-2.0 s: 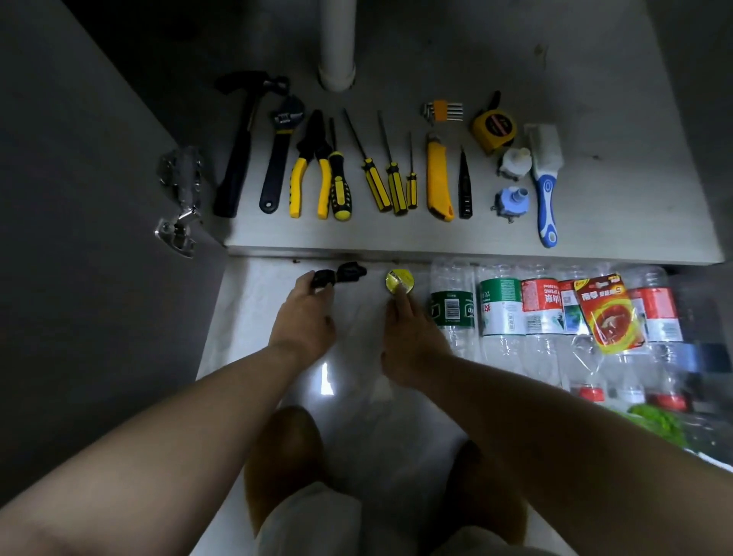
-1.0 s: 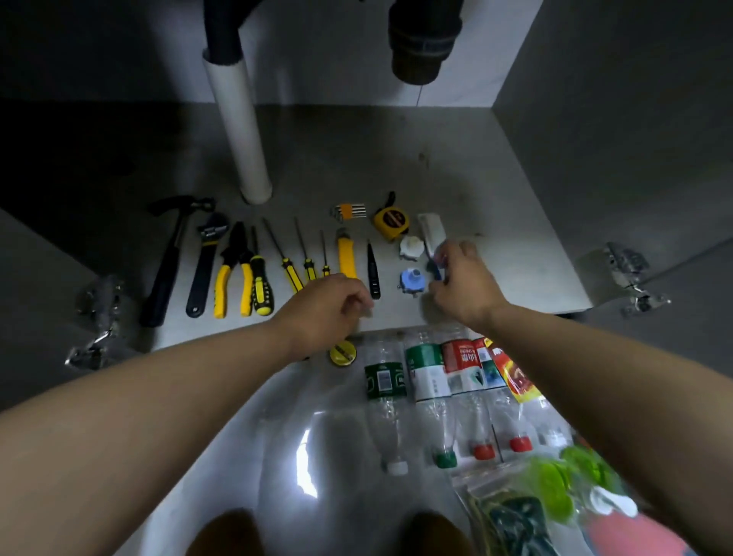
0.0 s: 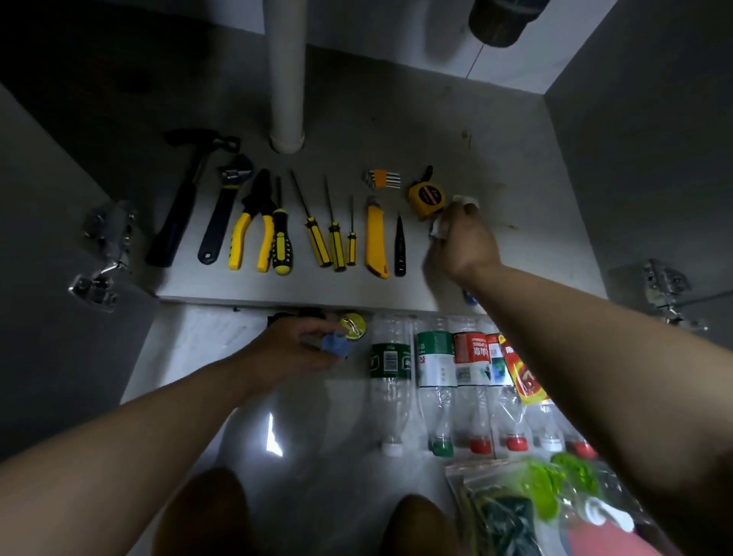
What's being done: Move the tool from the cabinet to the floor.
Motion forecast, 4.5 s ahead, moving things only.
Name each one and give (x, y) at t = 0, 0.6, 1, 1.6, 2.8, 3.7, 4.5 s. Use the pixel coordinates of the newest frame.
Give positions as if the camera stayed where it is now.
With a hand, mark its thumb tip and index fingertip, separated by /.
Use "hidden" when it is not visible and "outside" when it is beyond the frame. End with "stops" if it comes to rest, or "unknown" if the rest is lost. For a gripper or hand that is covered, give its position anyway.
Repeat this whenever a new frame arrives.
blue faucet adapter: (334, 344) (247, 332) (234, 326) (238, 318) stops
white faucet adapter: (439, 228) (333, 381) (309, 359) (319, 345) (321, 338) stops
yellow tape measure: (426, 198) (426, 198) (426, 198) (426, 198) (421, 195) (351, 305) (232, 381)
blue and white brush: (468, 246) (468, 246) (468, 246) (468, 246) (468, 246) (471, 248) (324, 383)
left hand: (337, 361)/(343, 330) (258, 336)/(256, 325) (242, 333)/(239, 318) (240, 333)/(235, 318) (354, 256)/(365, 254) (352, 292)/(361, 278) (231, 373)/(243, 360)
right hand: (440, 241)/(448, 214) (341, 372)/(333, 373) (316, 365)/(307, 355) (316, 381)/(318, 361) (415, 221)/(421, 182) (456, 264)/(486, 254) (348, 404)/(348, 387)

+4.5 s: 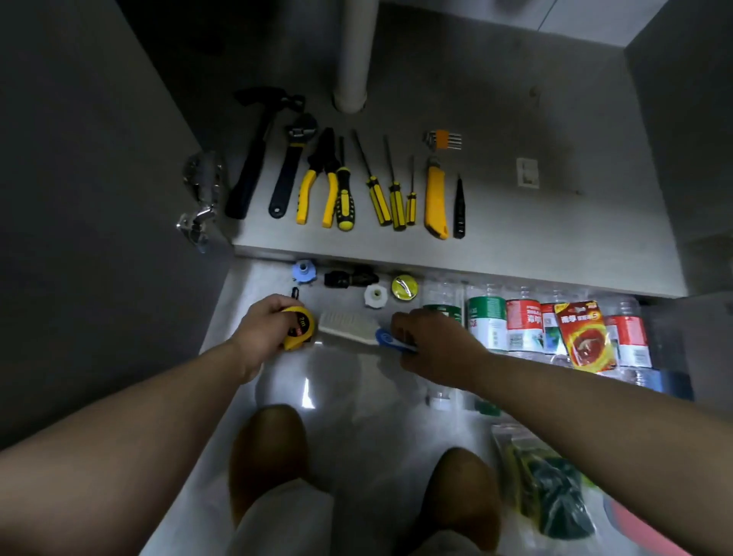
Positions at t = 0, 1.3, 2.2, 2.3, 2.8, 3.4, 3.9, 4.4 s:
yellow tape measure: (297, 327) (289, 307) hidden hidden hidden hidden (289, 304) (289, 304)
blue and white brush: (380, 336) (364, 315) stops
black voltage tester pen: (459, 209) (459, 209) (458, 209) (456, 204) (361, 185) (379, 203) (397, 272) (328, 350)
hex key set in orange holder: (442, 140) (442, 140) (442, 140) (442, 140) (442, 140) (469, 166) (484, 217) (391, 350)
left hand: (294, 322)/(304, 311) (275, 330)/(279, 304) (407, 224)/(413, 217) (415, 225)/(415, 215) (363, 175)/(380, 183) (384, 192)/(395, 194) (403, 285)/(408, 276) (319, 362)/(329, 354)
right hand: (402, 357)/(404, 340) (379, 378)/(382, 323) (460, 234)/(470, 219) (459, 228)/(467, 217) (453, 181)/(445, 164) (470, 202)/(473, 183) (486, 228)/(498, 225) (414, 345)/(410, 350)

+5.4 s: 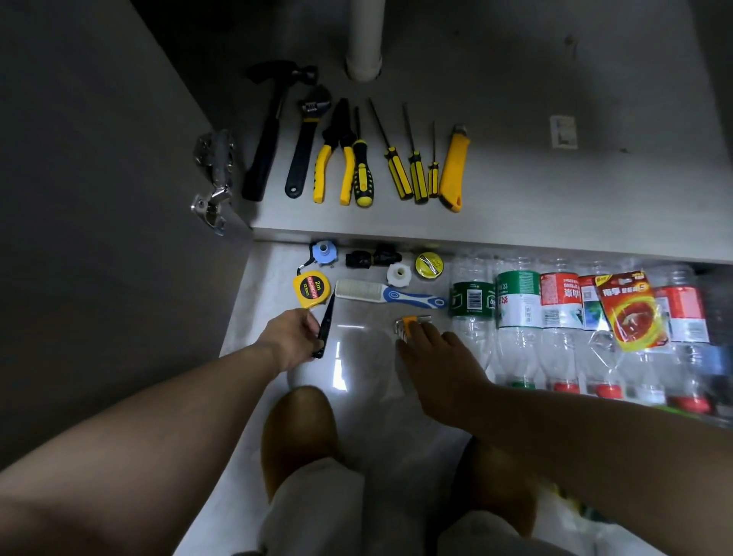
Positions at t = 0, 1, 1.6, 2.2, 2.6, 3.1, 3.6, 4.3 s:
black-handled claw hammer: (269, 130) (269, 130) (280, 111) (371, 330) (331, 385) (346, 364) (356, 364) (356, 364)
yellow utility knife: (454, 170) (459, 163) (476, 181) (521, 371) (460, 404) (440, 387) (454, 378) (454, 378)
left hand: (313, 346)/(316, 336) (306, 170)/(298, 128) (290, 160)/(271, 144) (341, 338)/(348, 331) (296, 398)/(315, 383) (334, 387)/(343, 358) (330, 323)/(341, 309) (306, 172)/(289, 160)
right hand: (426, 388)/(402, 336) (447, 196)/(453, 173) (474, 216)/(490, 188) (545, 416)/(551, 403) (471, 442)/(486, 430) (439, 416)/(452, 350) (466, 341)/(463, 322) (453, 198)/(455, 182)

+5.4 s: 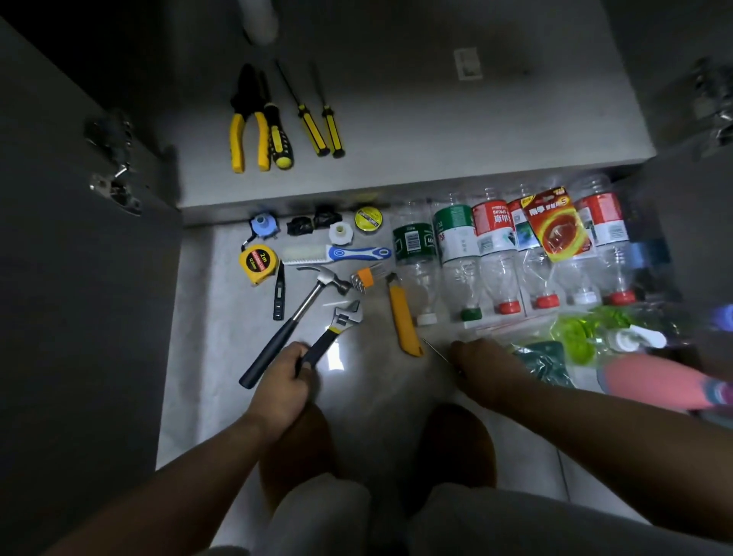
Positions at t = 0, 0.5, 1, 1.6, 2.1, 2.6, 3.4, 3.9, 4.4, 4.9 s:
small yellow screwdriver: (448, 361) (443, 347) (442, 356) stops
yellow-handled pliers: (249, 117) (249, 117) (249, 117) (248, 110) (234, 167) (236, 308) (218, 302) (197, 310) stops
yellow striped screwdriver: (328, 112) (328, 112) (328, 112) (328, 113) (370, 177) (387, 346) (377, 351) stops
long yellow striped screwdriver: (302, 111) (302, 111) (302, 111) (302, 111) (302, 111) (302, 111) (302, 111) (300, 111) (341, 199) (345, 357)
black and yellow grip screwdriver: (276, 128) (276, 128) (276, 128) (276, 128) (276, 128) (276, 128) (276, 128) (266, 126) (258, 220) (247, 323)
left hand: (308, 363)/(318, 359) (308, 360)/(315, 333) (294, 282)/(306, 264) (267, 139)/(232, 119) (269, 202)/(224, 184) (262, 336)/(233, 322) (241, 322)/(209, 305) (287, 152)/(277, 126) (264, 251)/(265, 230) (256, 347)/(255, 330)
right hand: (460, 368)/(455, 357) (453, 352)/(457, 342) (425, 290)/(424, 281) (342, 151)/(334, 133) (380, 197)/(386, 186) (387, 363)/(394, 355) (356, 284)/(353, 289) (330, 173)/(314, 145) (361, 224)/(362, 201) (379, 367)/(367, 352)

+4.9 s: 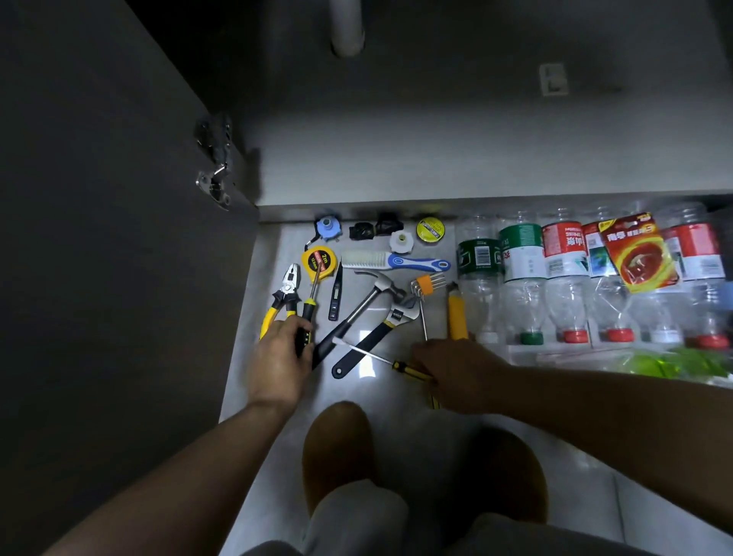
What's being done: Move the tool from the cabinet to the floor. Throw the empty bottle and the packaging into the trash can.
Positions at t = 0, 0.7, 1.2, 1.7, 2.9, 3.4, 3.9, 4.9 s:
long yellow striped screwdriver: (396, 366) (380, 361) stops
red and yellow battery packaging: (638, 252) (638, 252) (638, 252) (638, 252) (453, 244) (398, 235) (488, 201) outside
empty bottle with dark green label: (480, 264) (480, 264) (480, 264) (480, 264) (480, 264) (474, 262) (594, 264) hidden
left hand: (311, 344)/(312, 327) (298, 358)/(305, 340) (337, 352)/(337, 332) (434, 267)/(435, 269) (484, 243)/(479, 242) (424, 233)/(418, 230) (571, 216)/(545, 208) unknown
right hand: (431, 381)/(419, 364) (416, 352)/(395, 340) (421, 344)/(409, 337) (554, 352)/(543, 349) (476, 292)/(509, 243) (453, 285)/(490, 254) (593, 284)/(624, 267) unknown

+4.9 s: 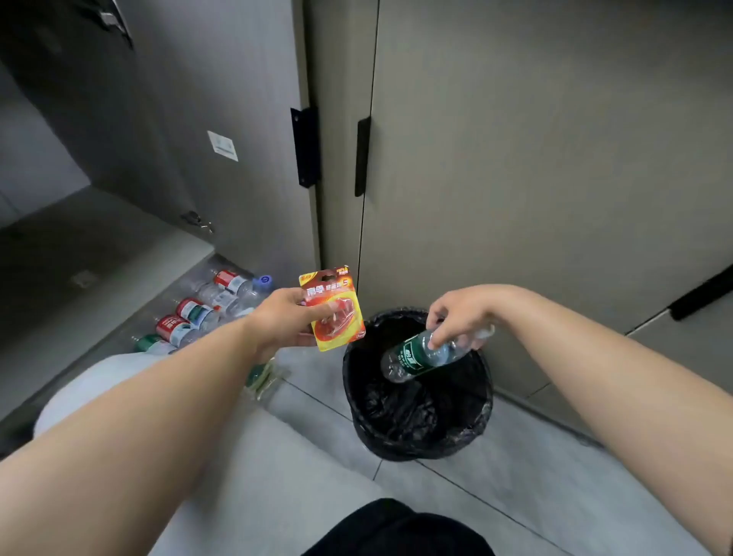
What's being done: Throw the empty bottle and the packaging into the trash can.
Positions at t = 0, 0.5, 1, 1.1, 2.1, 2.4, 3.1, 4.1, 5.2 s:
red and yellow battery packaging: (332, 308) (316, 330) (331, 328) (334, 327) (405, 406) stops
empty bottle with dark green label: (424, 353) (382, 370) (378, 376) stops
empty bottle with green and white label: (152, 345) (152, 345) (152, 345) (152, 345) (152, 345) (152, 345) (149, 362) (118, 377) (334, 302)
empty bottle with red label: (178, 332) (178, 332) (178, 332) (178, 332) (178, 332) (178, 332) (178, 332) (166, 337) (420, 358)
left hand: (339, 309)/(337, 310) (328, 321)/(320, 319) (341, 322)/(338, 319) (344, 320)/(341, 318) (249, 291)/(250, 296) (140, 329)/(145, 335) (146, 381)/(135, 382) (125, 369)/(123, 377) (338, 318)/(336, 323)
right hand: (431, 348)/(433, 338) (387, 367)/(387, 348) (379, 320)/(368, 320) (370, 306)/(358, 311) (364, 309)/(355, 313) (228, 329)/(222, 333) (159, 395)/(174, 365) (155, 354)/(183, 333) (452, 365)/(443, 356)

